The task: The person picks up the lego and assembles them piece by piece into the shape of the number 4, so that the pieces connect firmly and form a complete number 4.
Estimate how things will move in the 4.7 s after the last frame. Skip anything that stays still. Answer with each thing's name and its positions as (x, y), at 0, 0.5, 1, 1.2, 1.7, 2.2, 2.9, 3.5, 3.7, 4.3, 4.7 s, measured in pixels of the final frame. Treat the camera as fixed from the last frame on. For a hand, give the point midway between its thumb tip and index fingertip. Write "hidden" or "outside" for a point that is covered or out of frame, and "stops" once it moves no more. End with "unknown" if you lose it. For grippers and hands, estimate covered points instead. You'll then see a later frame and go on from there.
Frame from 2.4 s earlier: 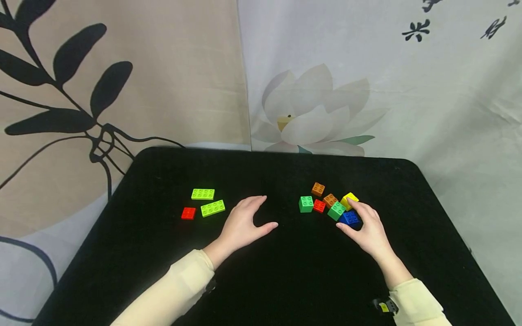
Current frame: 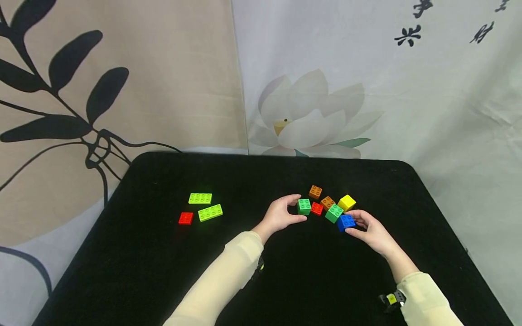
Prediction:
green square brick: (304, 207) (304, 207) (304, 210) (302, 212) (291, 214) (270, 215) (270, 216) (269, 217) stops
blue square brick: (346, 223) (345, 223) (344, 226) (341, 228) (324, 225) (305, 221) (291, 215) (278, 209) (276, 209) stops
left hand: (298, 206) (299, 207) (297, 210) (296, 211) (283, 213) (264, 214) stops
right hand: (341, 220) (341, 221) (340, 223) (338, 225) (323, 222) (303, 218) (288, 213) (275, 207) (272, 206) stops

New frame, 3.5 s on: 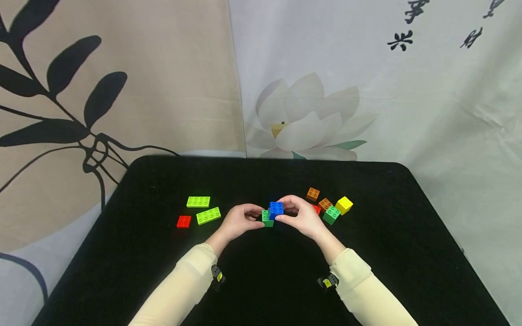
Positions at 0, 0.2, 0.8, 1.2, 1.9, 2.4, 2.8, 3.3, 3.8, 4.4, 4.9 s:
left hand: (259, 216) (259, 217) (259, 218) (259, 217) (259, 218) (259, 218) (260, 217) (259, 218) (260, 218) (259, 218) (245, 215)

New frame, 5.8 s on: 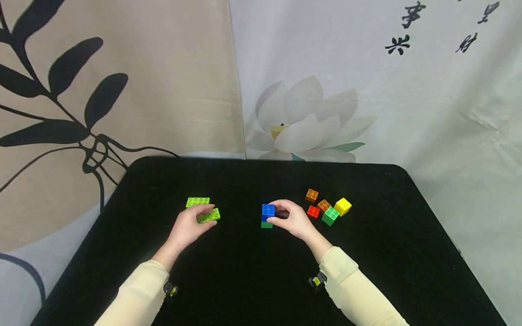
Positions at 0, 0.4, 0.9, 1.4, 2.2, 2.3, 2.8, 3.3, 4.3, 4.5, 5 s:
lime green long brick: (209, 216) (208, 216) (209, 216) (209, 216) (213, 212) (217, 209) (241, 203) (258, 204) (263, 208) stops
left hand: (209, 213) (208, 214) (209, 214) (208, 215) (210, 212) (213, 209) (236, 201) (255, 202) (260, 206) stops

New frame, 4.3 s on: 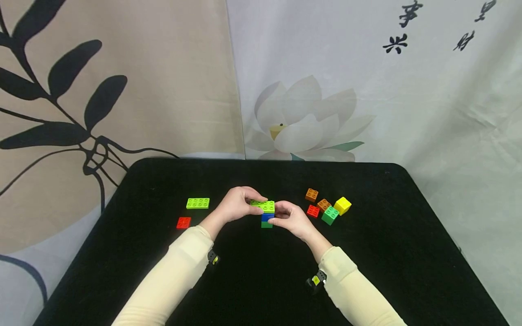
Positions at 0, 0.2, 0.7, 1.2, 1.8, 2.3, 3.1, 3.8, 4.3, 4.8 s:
left hand: (260, 205) (260, 206) (260, 207) (260, 207) (260, 207) (250, 198) (222, 198) (205, 193) (196, 196) (198, 200)

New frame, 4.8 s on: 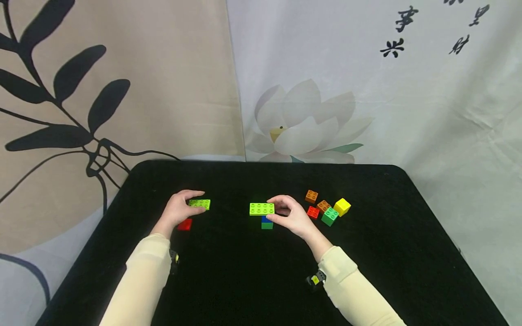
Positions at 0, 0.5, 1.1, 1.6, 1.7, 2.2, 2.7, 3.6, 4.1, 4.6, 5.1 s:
lime green long brick: (199, 205) (199, 205) (199, 206) (199, 207) (198, 204) (218, 200) (241, 202) (250, 206) stops
left hand: (199, 201) (199, 204) (198, 205) (198, 206) (198, 204) (217, 200) (241, 202) (250, 206) stops

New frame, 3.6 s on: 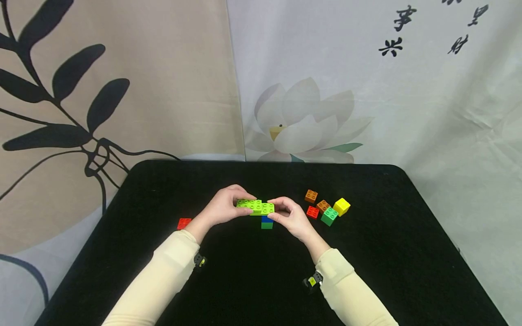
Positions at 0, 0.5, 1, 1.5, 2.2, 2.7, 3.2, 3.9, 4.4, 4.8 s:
left hand: (249, 205) (250, 205) (250, 205) (249, 206) (250, 206) (250, 206) (250, 207) (231, 205) (207, 208) (187, 209)

